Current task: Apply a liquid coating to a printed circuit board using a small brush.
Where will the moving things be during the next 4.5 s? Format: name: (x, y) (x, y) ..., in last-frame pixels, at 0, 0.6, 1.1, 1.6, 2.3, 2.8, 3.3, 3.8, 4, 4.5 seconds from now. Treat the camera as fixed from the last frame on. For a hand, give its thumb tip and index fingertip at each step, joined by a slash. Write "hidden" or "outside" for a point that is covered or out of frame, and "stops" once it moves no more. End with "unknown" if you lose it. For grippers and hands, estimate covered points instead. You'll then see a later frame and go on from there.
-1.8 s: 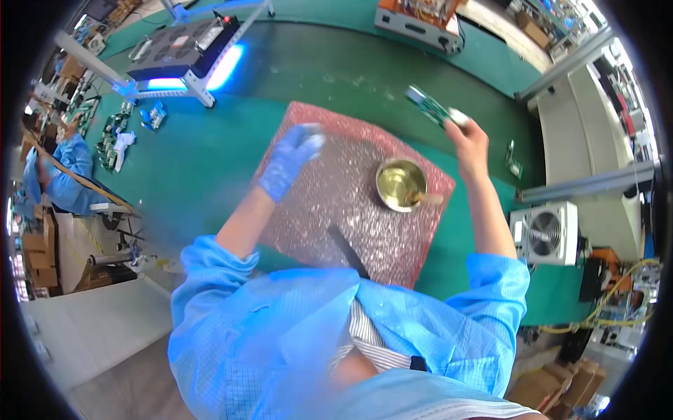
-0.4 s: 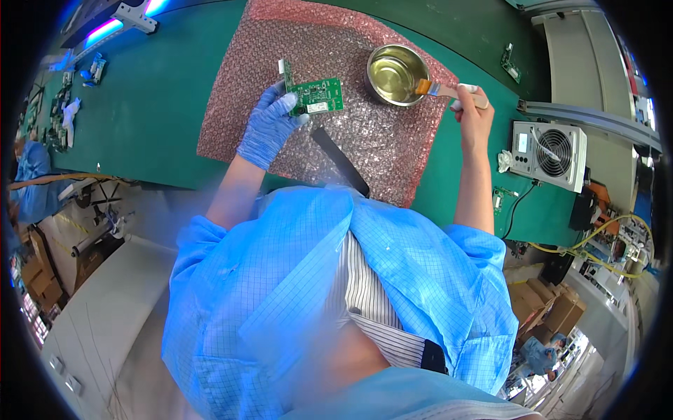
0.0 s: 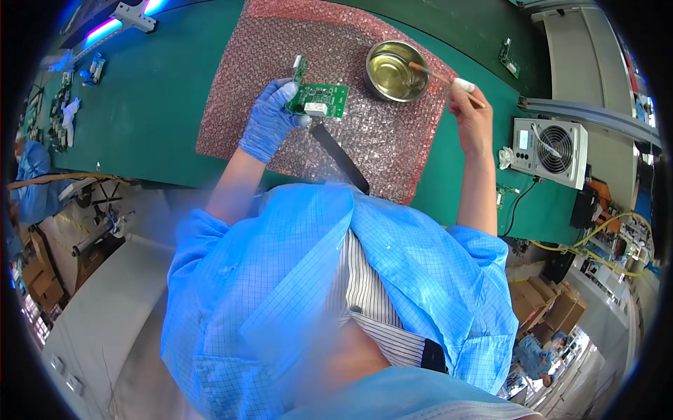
green printed circuit board: (321, 100) (330, 91) (333, 87) (337, 76) (351, 97) (340, 82) (341, 70) (347, 78) (340, 80) (339, 78)
small wooden brush with orange bristles: (445, 81) (461, 98) (440, 92) (467, 95) (392, 79) (395, 106) (405, 98) (381, 78) (376, 96) (374, 92)
left hand: (291, 89)/(295, 81) (299, 87)/(302, 73) (299, 78)/(305, 67) (307, 62)/(315, 52) (335, 59)/(347, 56) (323, 57)/(331, 52) (317, 51)/(325, 44) (329, 51)/(335, 43) (324, 53)/(329, 46) (324, 54)/(329, 44)
right hand: (457, 84)/(453, 85) (475, 100)/(471, 97) (454, 94)/(450, 92) (483, 104)/(477, 96) (408, 91)/(401, 75) (403, 112)/(400, 104) (411, 101)/(408, 91) (385, 86)/(385, 74) (387, 102)/(383, 95) (382, 99)/(380, 93)

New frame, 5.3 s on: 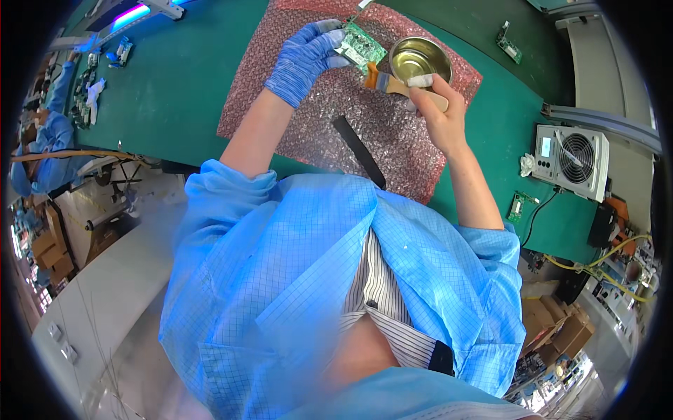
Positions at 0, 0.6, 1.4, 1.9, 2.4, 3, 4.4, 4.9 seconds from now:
green printed circuit board: (361, 48) (361, 27) outside outside outside hidden hidden hidden
green printed circuit board: (509, 47) (509, 47) (509, 47) (515, 42) outside (326, 34) (391, 70) (392, 70)
small wooden brush with orange bristles: (404, 89) (397, 83) (489, 99) (498, 133) (461, 96) (444, 88) (439, 106) (427, 102)
left hand: (335, 34)/(338, 24) (333, 24)/(331, 15) outside (491, 33)/(480, 20) outside (287, 34)/(293, 35) (379, 50)/(384, 47) (382, 51)/(384, 46)
right hand: (419, 86)/(415, 84) (408, 83)/(405, 80) (498, 115)/(497, 111) (505, 144)/(503, 140) (476, 102)/(472, 99) (457, 86)/(453, 86) (450, 104)/(444, 100) (433, 100)/(431, 95)

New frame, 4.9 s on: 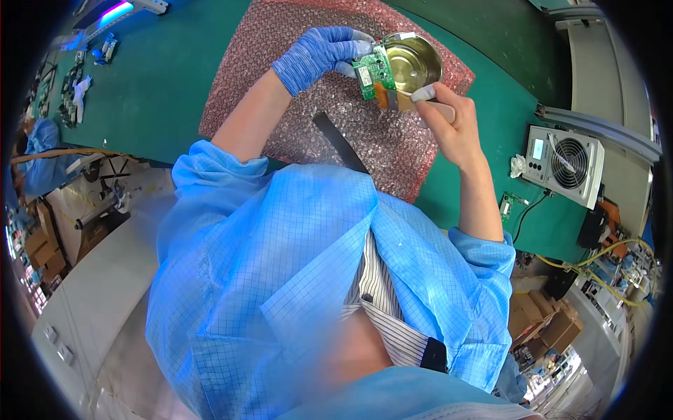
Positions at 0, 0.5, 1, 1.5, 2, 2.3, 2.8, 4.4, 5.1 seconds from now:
green printed circuit board: (373, 72) (376, 70) (380, 74) (373, 47) (368, 30) (363, 13) outside hidden hidden
small wooden brush with orange bristles: (413, 103) (418, 95) (429, 73) (415, 90) (420, 72) (412, 79) (446, 89) (443, 80) (443, 80)
left hand: (367, 47)/(371, 42) (371, 44)/(373, 38) (368, 44)/(373, 38) (349, 28)/(352, 20) (342, 18)/(340, 13) (335, 4)/outside outside (201, 47)/(192, 46) (203, 46)/(193, 45)
right hand: (420, 100)/(418, 95) (422, 100)/(422, 96) (445, 80)/(437, 73) (428, 89)/(424, 86) (429, 76)/(425, 76) (429, 81)/(424, 78) (465, 97)/(461, 94) unknown

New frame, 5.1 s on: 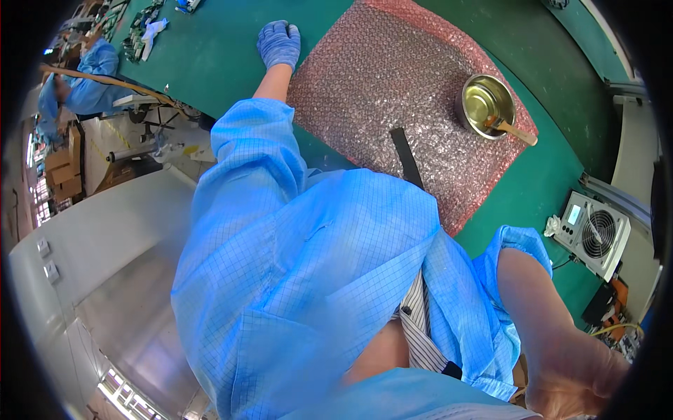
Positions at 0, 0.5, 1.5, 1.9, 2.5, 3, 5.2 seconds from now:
left hand: (294, 28)/(284, 23) (294, 27)/(285, 23) (258, 37)/(245, 38) (257, 36)/(244, 38) (261, 26)/(243, 30) stops

